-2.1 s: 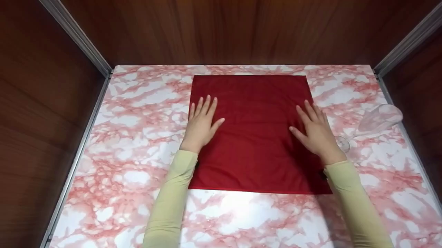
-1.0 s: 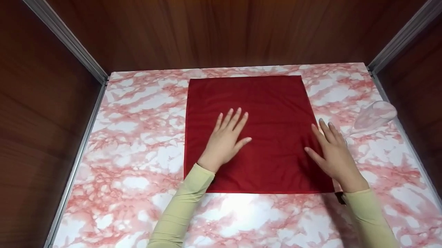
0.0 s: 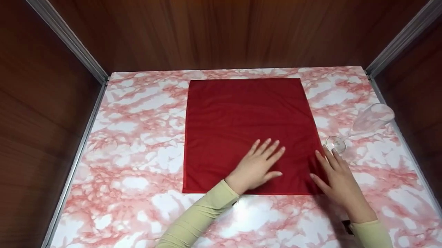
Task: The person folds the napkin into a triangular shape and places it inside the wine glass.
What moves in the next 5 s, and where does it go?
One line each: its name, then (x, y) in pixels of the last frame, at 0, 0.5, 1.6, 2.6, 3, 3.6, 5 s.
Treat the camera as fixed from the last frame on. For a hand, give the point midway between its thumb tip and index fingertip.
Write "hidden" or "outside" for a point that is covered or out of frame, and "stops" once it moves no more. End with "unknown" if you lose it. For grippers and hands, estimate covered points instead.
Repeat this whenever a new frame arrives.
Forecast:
left hand: (286, 158) (300, 174) unknown
right hand: (316, 161) (318, 168) (316, 178) (316, 178) (318, 177) (320, 177) (323, 172)

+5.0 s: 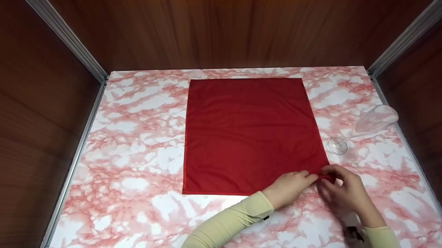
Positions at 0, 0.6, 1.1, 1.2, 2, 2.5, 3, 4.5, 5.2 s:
left hand: (312, 181) (311, 175) (306, 172) (306, 172) (310, 161) (298, 151) (279, 142) (243, 121) (241, 118)
right hand: (325, 173) (333, 170) (333, 165) (333, 164) (320, 151) (311, 143) (311, 140) (297, 134) (273, 118)

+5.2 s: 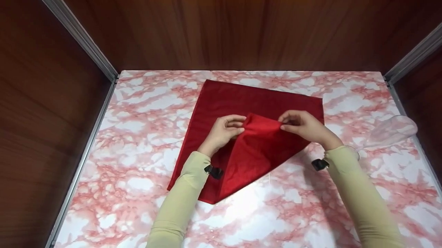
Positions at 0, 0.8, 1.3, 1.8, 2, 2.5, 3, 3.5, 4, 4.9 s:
red satin napkin: (251, 138) (247, 135) (243, 128) (240, 126) (240, 125) (240, 126) (240, 128) (239, 132) stops
left hand: (249, 122) (237, 119) (231, 105) (224, 100) (222, 100) (219, 98) (217, 101) (220, 103) (222, 102) (218, 101)
right hand: (283, 124) (265, 109) (259, 99) (260, 102) (267, 103) (284, 104) (287, 108) (290, 118) (274, 114) (260, 102)

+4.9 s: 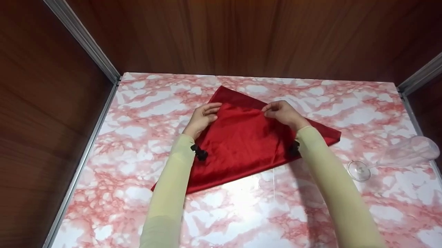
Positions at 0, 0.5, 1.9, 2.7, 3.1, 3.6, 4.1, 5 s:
red satin napkin: (241, 141) (239, 136) (244, 151) (249, 152) (247, 152) (247, 152) (247, 149) (245, 148)
left hand: (223, 109) (219, 95) (222, 118) (230, 119) (226, 123) (228, 122) (225, 112) (225, 116)
right hand: (266, 111) (262, 99) (275, 118) (278, 121) (273, 119) (273, 118) (272, 108) (252, 100)

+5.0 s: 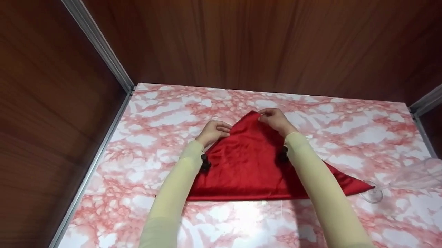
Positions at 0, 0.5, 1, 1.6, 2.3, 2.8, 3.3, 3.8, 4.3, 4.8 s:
left hand: (234, 129) (233, 129) (233, 127) (231, 127) (230, 128) (230, 127) (229, 128) (227, 135) (247, 162) (242, 181)
right hand: (261, 115) (264, 114) (264, 113) (266, 115) (279, 124) (290, 131) (294, 133) (299, 136) (288, 165) (283, 182)

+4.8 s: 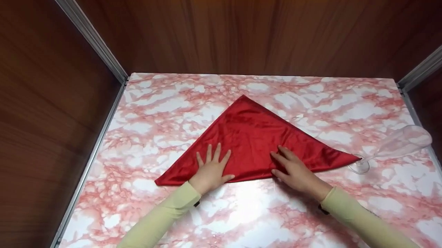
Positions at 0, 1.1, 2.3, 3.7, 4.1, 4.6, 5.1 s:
left hand: (236, 160) (232, 163) (212, 157) (258, 176) (256, 176) (247, 173) (231, 171)

